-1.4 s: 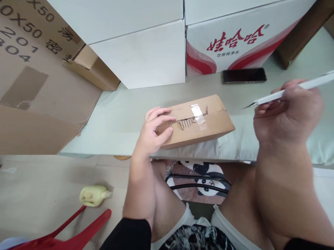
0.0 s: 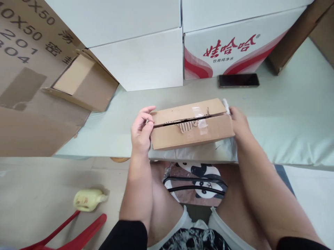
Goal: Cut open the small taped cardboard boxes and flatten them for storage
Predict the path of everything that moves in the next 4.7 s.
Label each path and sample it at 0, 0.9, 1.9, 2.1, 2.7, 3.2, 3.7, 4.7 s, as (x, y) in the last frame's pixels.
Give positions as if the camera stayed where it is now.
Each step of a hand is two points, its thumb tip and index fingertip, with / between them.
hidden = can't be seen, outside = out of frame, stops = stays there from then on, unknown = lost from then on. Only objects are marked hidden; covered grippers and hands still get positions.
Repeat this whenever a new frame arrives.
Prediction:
small cardboard box with torn seam: (192, 125) (193, 126) (176, 117) (182, 123) (204, 108) (200, 112) (205, 107) (200, 110)
left hand: (155, 121)/(151, 125) (145, 136)/(164, 136) (142, 112)/(146, 112) (150, 114)/(153, 113) (167, 118)/(154, 101) (194, 135)/(168, 102) (170, 138)/(181, 120) (182, 133)/(180, 122)

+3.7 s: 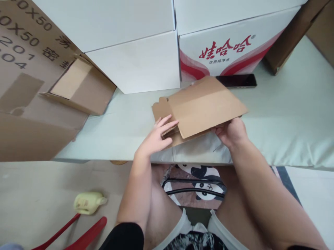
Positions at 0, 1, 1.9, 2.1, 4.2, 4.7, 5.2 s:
small cardboard box with torn seam: (201, 110) (197, 113) outside outside hidden hidden hidden
left hand: (167, 142)/(178, 124) (180, 136)/(178, 125) (169, 115)/(159, 104) (174, 116)/(166, 104) (143, 123)/(141, 114) (141, 122)/(137, 113) (105, 127)/(110, 128)
right hand: (221, 112)/(214, 110) (220, 117)/(222, 113) outside outside unknown

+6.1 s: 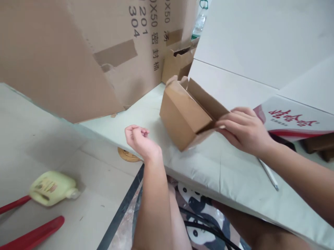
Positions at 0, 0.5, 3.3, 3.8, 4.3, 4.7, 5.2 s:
small taped cardboard box: (189, 115) (252, 162) (234, 155) (237, 153) (239, 148) (238, 148) (255, 159)
white utility knife: (269, 174) (269, 174) (269, 174) (270, 169) (271, 165) (272, 161) outside
left hand: (140, 129)/(138, 131) (249, 134)/(241, 138) (234, 132)/(228, 138) unknown
right hand: (219, 128)/(215, 129) (316, 201)/(304, 202) (332, 194)/(287, 143) (310, 170)/(280, 142) (295, 155)/(275, 152) (273, 166)/(275, 166) outside

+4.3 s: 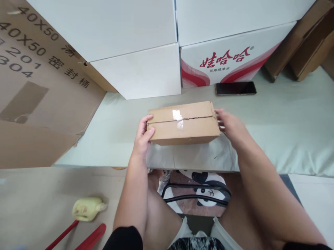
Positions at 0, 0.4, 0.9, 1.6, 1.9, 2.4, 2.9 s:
small taped cardboard box: (183, 123) (183, 123) (194, 128) (186, 130) (187, 129) (192, 128) (192, 127)
white utility knife: (221, 121) (220, 120) (248, 116) (222, 119) (222, 119) (244, 114) hidden
left hand: (154, 129)/(151, 118) (149, 124)/(150, 119) (161, 129)/(159, 125) (163, 127)/(160, 127) (164, 126)/(160, 127) (163, 127)/(160, 126) (151, 124)/(151, 127)
right hand: (218, 110)/(210, 112) (220, 124)/(223, 123) (237, 106)/(248, 114) (201, 111)/(204, 121) (203, 112)/(205, 122) (222, 109)/(225, 117) unknown

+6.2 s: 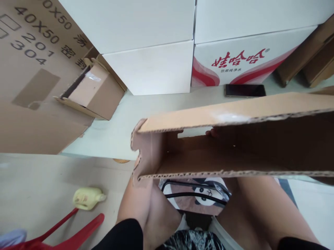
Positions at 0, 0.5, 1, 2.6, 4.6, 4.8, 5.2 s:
small taped cardboard box: hidden hidden (169, 105) hidden outside hidden hidden

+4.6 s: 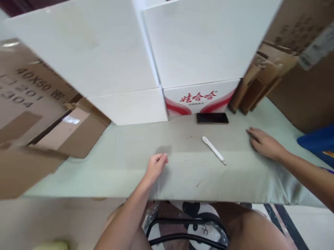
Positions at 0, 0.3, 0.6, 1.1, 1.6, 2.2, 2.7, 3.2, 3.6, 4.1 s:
short cardboard box with notched flaps: (73, 131) (73, 131) (73, 131) (79, 139) (129, 152) (159, 155) (161, 151) (161, 151) (160, 156) (162, 151)
left hand: (169, 152)/(167, 163) (144, 153)/(149, 165) (97, 160)/(107, 168) (76, 172)/(76, 180) (68, 167)/(77, 174) (125, 168)/(149, 163) (125, 165)/(136, 162) (124, 166)/(138, 161) (126, 165)/(142, 157) (157, 159)/(161, 149)

